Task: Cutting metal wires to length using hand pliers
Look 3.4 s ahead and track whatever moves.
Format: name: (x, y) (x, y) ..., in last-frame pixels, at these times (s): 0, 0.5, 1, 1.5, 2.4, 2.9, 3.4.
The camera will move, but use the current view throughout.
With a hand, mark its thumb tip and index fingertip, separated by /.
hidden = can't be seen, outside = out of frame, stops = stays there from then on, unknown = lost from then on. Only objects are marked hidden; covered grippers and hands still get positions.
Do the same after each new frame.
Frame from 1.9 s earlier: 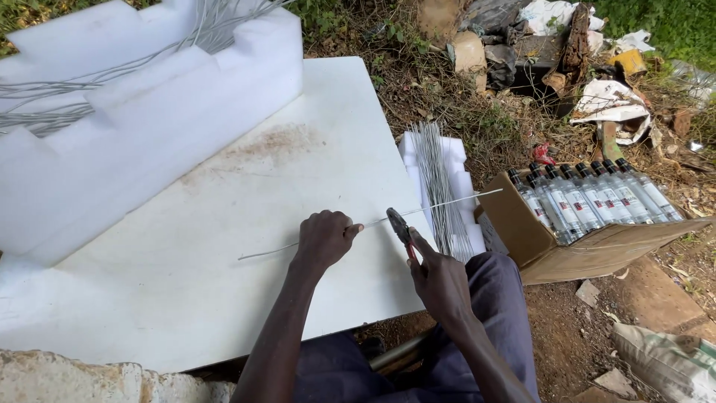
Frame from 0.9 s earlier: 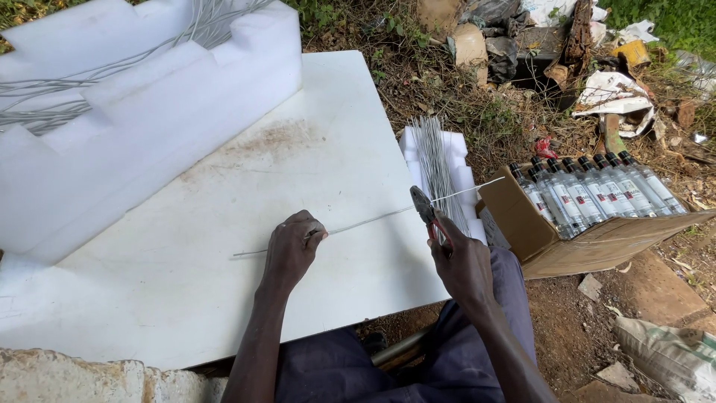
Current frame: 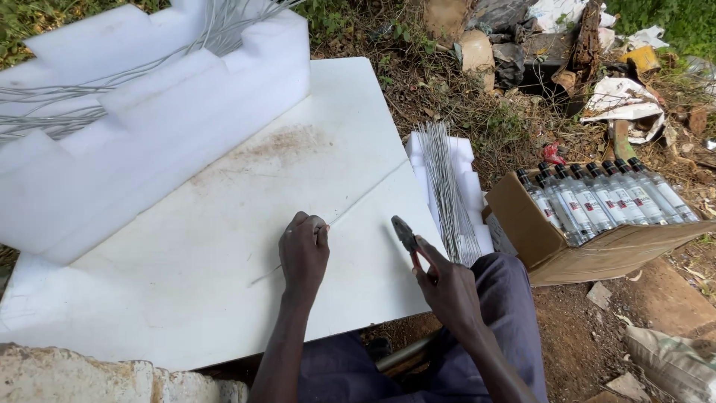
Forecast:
long thin metal wire: (331, 223) (330, 198) (330, 211) (334, 212) (340, 198) (352, 228) (356, 222)
left hand: (324, 229)/(324, 232) (322, 231)/(316, 223) (322, 269)/(309, 276) (319, 319)/(309, 311) (326, 298)/(319, 312) (347, 369)/(348, 369) (359, 348)/(361, 351)

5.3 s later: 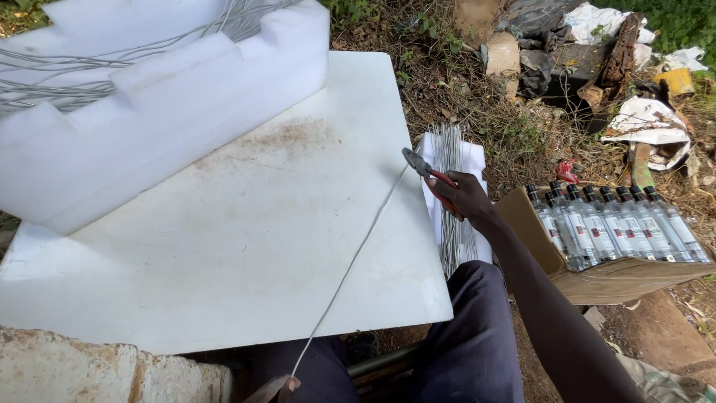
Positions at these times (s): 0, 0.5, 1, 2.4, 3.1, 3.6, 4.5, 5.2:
red-handled pliers: (431, 175) (434, 170) (441, 199) (434, 279) (415, 270) (386, 283) (453, 209) (432, 195)
long thin metal wire: hidden hidden (342, 233) (356, 223) (373, 236) (372, 233) (353, 268) (350, 262)
right hand: (430, 184)/(435, 192) (437, 186)/(448, 180) (439, 213)/(455, 228) (419, 307)/(420, 290) (405, 309)/(414, 275) (368, 318)/(378, 298) (456, 232)/(458, 203) (440, 214)/(432, 188)

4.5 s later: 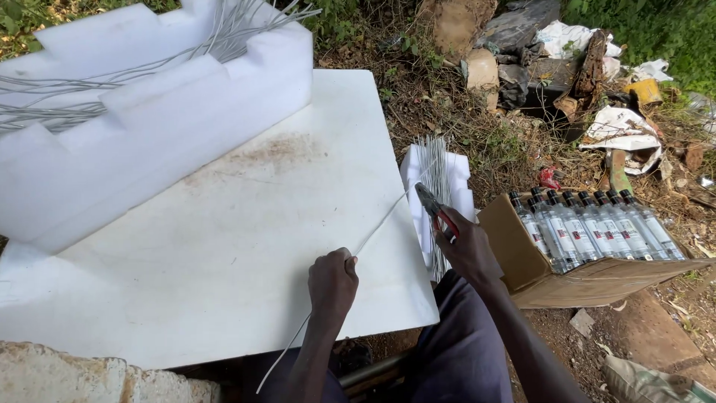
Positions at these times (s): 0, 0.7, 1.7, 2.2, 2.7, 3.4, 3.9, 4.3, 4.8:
red-handled pliers: (435, 210) (415, 199) (422, 203) (422, 207) (446, 254) (456, 262) (443, 274) (437, 285) (438, 281)
long thin metal wire: (342, 271) (339, 266) (339, 269) (338, 263) (327, 199) (260, 256) (281, 248) (278, 268) (261, 260)
left hand: (353, 259)/(350, 265) (349, 254)/(345, 258) (350, 256)/(346, 263) (348, 253)/(346, 261) (337, 241)/(334, 247) (286, 245)/(290, 246) (312, 233)/(325, 240) (324, 248)/(326, 252) (301, 243)/(304, 245)
right hand: (439, 232)/(440, 205) (424, 217)/(415, 192) (430, 225)/(425, 195) (424, 229)/(424, 200) (436, 267)/(436, 251) (452, 277)/(453, 259) (438, 290)/(436, 281) (436, 298)/(436, 281) (438, 296)/(440, 276)

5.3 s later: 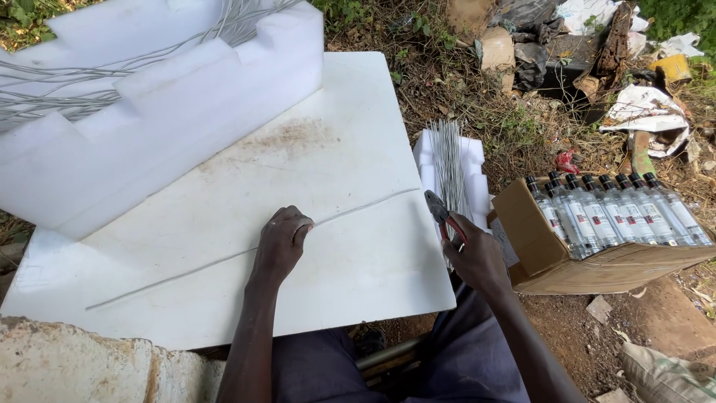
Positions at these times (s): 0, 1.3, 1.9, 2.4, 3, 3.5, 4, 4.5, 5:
red-handled pliers: (445, 221) (427, 199) (432, 199) (420, 198) (437, 207) (437, 207) (421, 209) (398, 201) (409, 216)
right hand: (447, 242)/(452, 212) (434, 216)/(432, 189) (436, 219)/(441, 191) (426, 221)/(422, 191) (438, 229)/(442, 200) (437, 230)/(443, 201) (430, 227)/(424, 200) (407, 230)/(404, 202) (412, 241)/(414, 213)

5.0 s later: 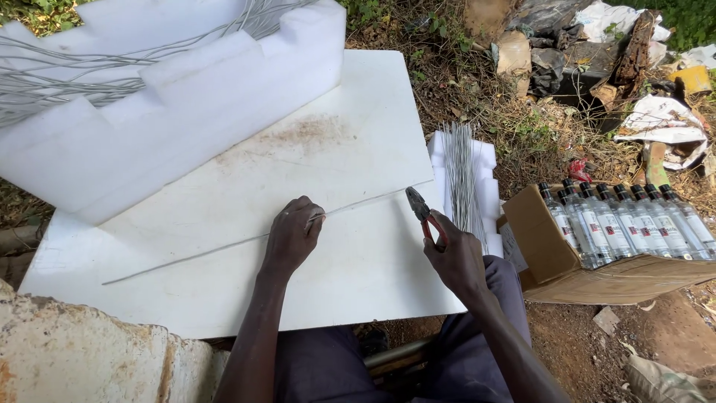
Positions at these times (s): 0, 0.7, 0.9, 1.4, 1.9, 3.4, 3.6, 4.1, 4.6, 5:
red-handled pliers: (425, 217) (398, 211) (399, 203) (427, 219) (424, 195) (432, 195) (416, 210) (412, 208) (372, 209) (398, 224)
long thin metal wire: (272, 233) (266, 235) (267, 234) (273, 231) (269, 235) (272, 235) (275, 228) (284, 222) stops
left hand: (323, 216)/(323, 220) (319, 218)/(320, 224) (318, 218)/(320, 223) (321, 215)/(320, 218) (320, 216)/(317, 223) (322, 215)/(320, 222) (325, 212)/(323, 216) (308, 216)/(308, 215) stops
right hand: (428, 243)/(430, 214) (410, 232)/(403, 207) (409, 229)/(406, 200) (427, 244)/(435, 219) (427, 223)/(432, 195) (435, 219)/(440, 194) (420, 233)/(423, 208) (417, 231)/(419, 207) (385, 229)/(377, 203) (403, 248)/(404, 220)

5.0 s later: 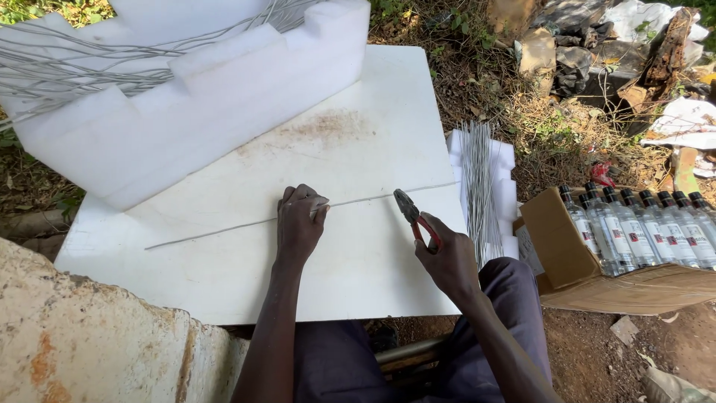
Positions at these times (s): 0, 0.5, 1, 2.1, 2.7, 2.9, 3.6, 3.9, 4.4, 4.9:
red-handled pliers: (416, 219) (414, 233) (460, 187) (415, 208) (388, 223) (385, 222) (363, 211) (366, 232) (372, 237) (372, 237)
long thin metal wire: (303, 213) (301, 213) (301, 215) (305, 216) (301, 208) (301, 208) (299, 208) (301, 209) (305, 205) (334, 209)
left hand: (326, 208)/(326, 206) (326, 207)/(326, 207) (326, 206)/(325, 210) (326, 208)/(325, 209) (322, 205)/(321, 205) (321, 203)/(320, 205) (321, 202)/(321, 203) (319, 203)/(321, 205) (321, 199)/(324, 200) (348, 210)/(344, 209)
right hand: (420, 245)/(422, 216) (418, 258)/(422, 229) (459, 211)/(465, 188) (423, 229)/(417, 202) (398, 248)/(392, 218) (394, 246)/(388, 215) (373, 237)/(369, 208) (378, 242)/(374, 230) (421, 206)/(424, 180) (483, 210)/(481, 215)

